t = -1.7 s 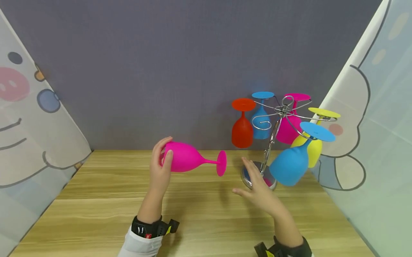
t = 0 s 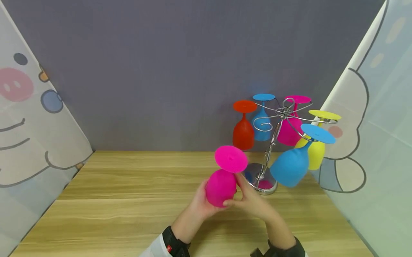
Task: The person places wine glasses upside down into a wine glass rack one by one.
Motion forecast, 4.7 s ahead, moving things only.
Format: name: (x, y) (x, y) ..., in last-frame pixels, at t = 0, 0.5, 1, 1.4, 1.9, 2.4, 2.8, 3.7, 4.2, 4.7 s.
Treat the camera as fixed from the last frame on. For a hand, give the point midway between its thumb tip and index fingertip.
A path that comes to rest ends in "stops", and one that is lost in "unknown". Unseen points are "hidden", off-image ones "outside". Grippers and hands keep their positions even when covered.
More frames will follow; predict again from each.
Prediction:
pink plastic wine glass: (224, 179) (223, 181) (223, 181) (224, 182) (223, 182) (227, 179) (240, 170) (264, 149) (260, 144) (254, 141)
left hand: (219, 180) (220, 181) (222, 182) (222, 183) (222, 183) (219, 180) (197, 167) (130, 156) (130, 160) (138, 164)
right hand: (226, 186) (222, 189) (223, 189) (222, 190) (221, 189) (225, 188) (240, 177) (265, 152) (260, 146) (254, 143)

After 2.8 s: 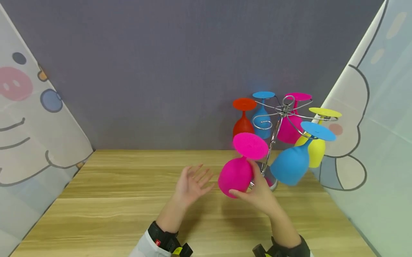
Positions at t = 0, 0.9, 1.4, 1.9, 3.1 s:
pink plastic wine glass: (240, 168) (264, 147) (260, 142) (254, 140) hidden
left hand: (197, 166) (129, 155) (129, 159) (137, 163) unknown
right hand: (239, 176) (264, 150) (260, 144) (254, 142) unknown

